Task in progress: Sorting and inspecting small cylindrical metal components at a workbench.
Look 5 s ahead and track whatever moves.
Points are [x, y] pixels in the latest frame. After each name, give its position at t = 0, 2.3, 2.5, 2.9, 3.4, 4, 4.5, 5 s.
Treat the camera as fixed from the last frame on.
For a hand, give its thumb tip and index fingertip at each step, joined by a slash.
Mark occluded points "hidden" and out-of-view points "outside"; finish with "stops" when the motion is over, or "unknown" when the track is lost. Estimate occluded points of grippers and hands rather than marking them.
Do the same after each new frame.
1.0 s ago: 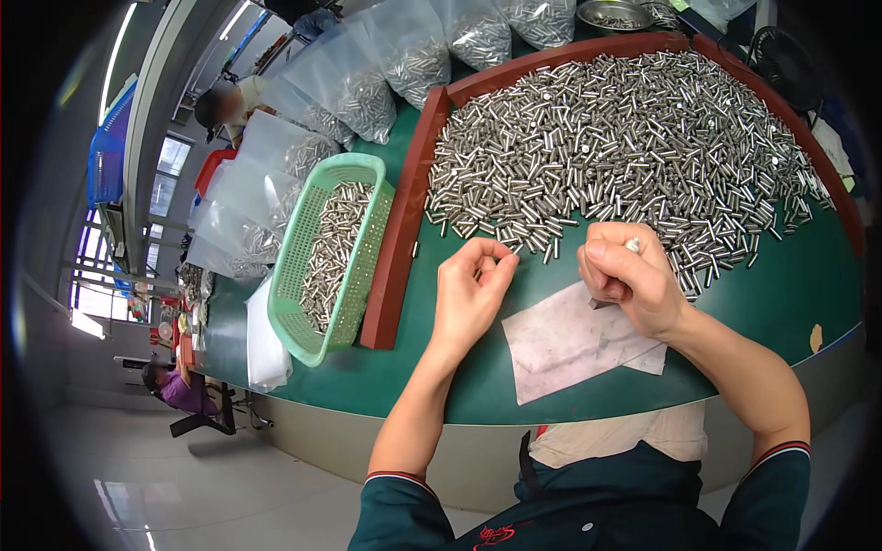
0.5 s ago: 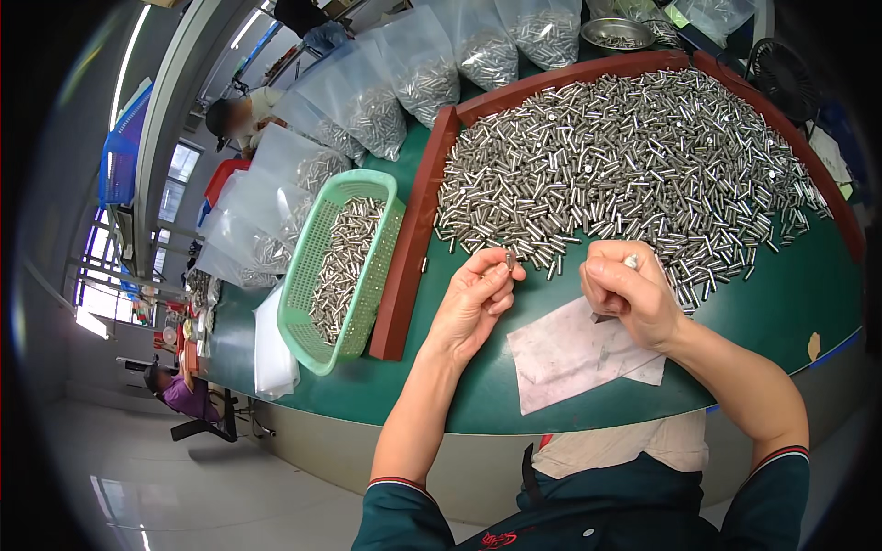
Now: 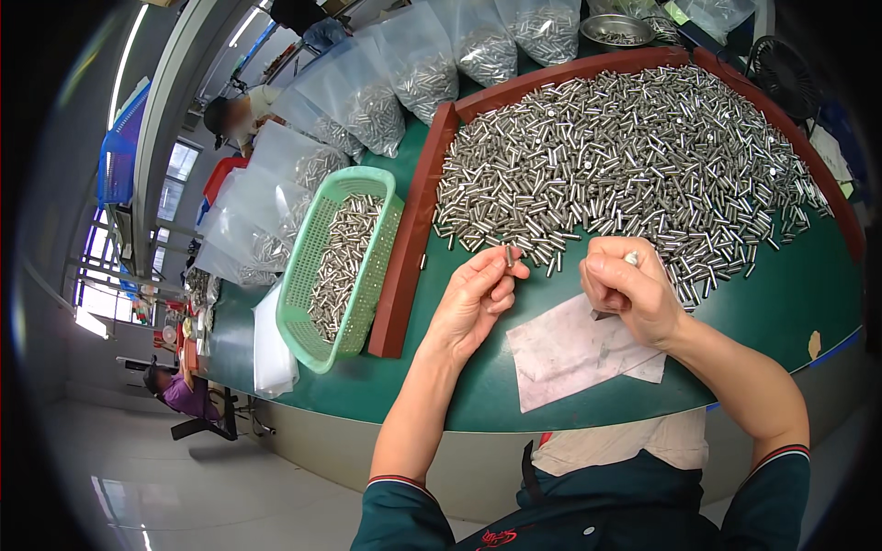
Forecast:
small steel pin: [509, 256] [568, 321] [569, 319] [546, 294] hidden hidden hidden hidden
left hand: [500, 258]/[512, 254] [554, 328]/[547, 326] [557, 325]/[548, 325] [542, 297]/[537, 302] [477, 249]/[494, 267] [499, 253]/[500, 266] [499, 260]/[507, 251] [504, 265]/[510, 254]
right hand: [586, 260]/[608, 297] [612, 230]/[623, 285] [612, 228]/[623, 287] [612, 247]/[624, 305] [612, 237]/[626, 292] [609, 233]/[625, 288] [610, 230]/[626, 285] unknown

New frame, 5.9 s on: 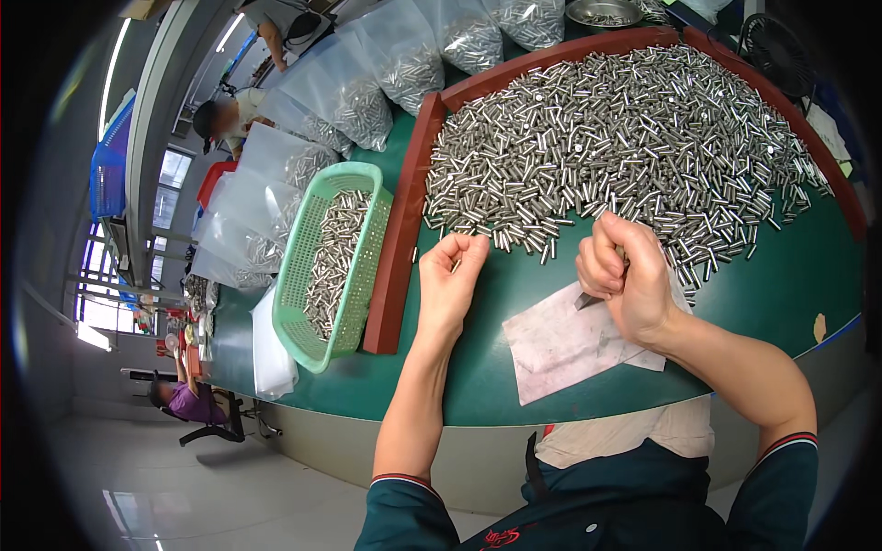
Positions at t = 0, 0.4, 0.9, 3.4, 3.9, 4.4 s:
left hand: [479, 241]/[480, 259] [503, 252]/[490, 250] [495, 251]/[500, 244] [489, 240]/[496, 237] [500, 242]/[509, 238] [492, 237]/[511, 240]

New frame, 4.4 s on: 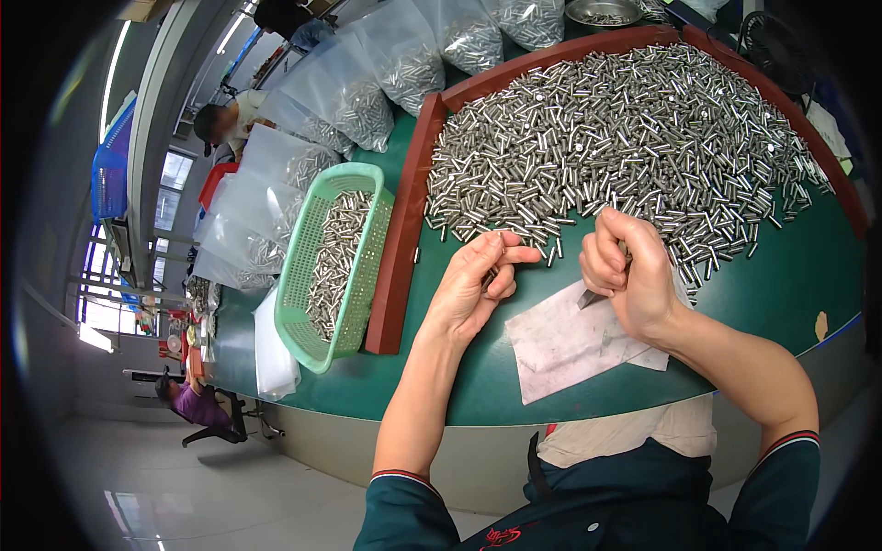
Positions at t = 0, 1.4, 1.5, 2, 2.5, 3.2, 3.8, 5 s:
small steel pin: hidden [484, 234] [494, 236] [502, 240] [501, 240] hidden hidden hidden
left hand: [495, 237]/[514, 239] [470, 228]/[483, 233] [476, 233]/[487, 231] [492, 238]/[508, 233] [489, 233]/[509, 231] [284, 248]/[279, 242] [404, 259]/[410, 246] [513, 245]/[516, 225]

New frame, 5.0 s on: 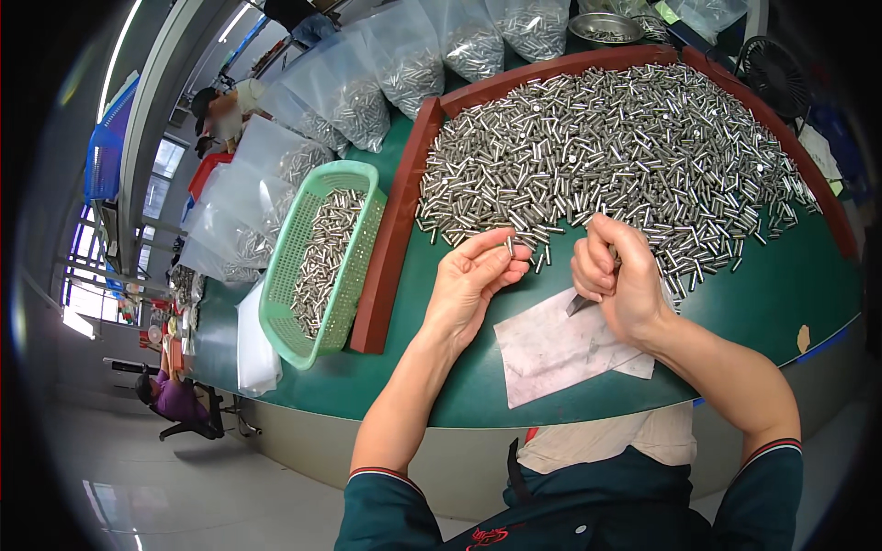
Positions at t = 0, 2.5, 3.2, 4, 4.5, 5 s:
small steel pin: [510, 247] [360, 414] [402, 361] [518, 237] [519, 240] [496, 242]
left hand: [502, 251]/[506, 232] [362, 416]/[355, 403] [391, 364]/[404, 350] [510, 241]/[518, 221] [505, 233]/[521, 225] [511, 238]/[520, 238]

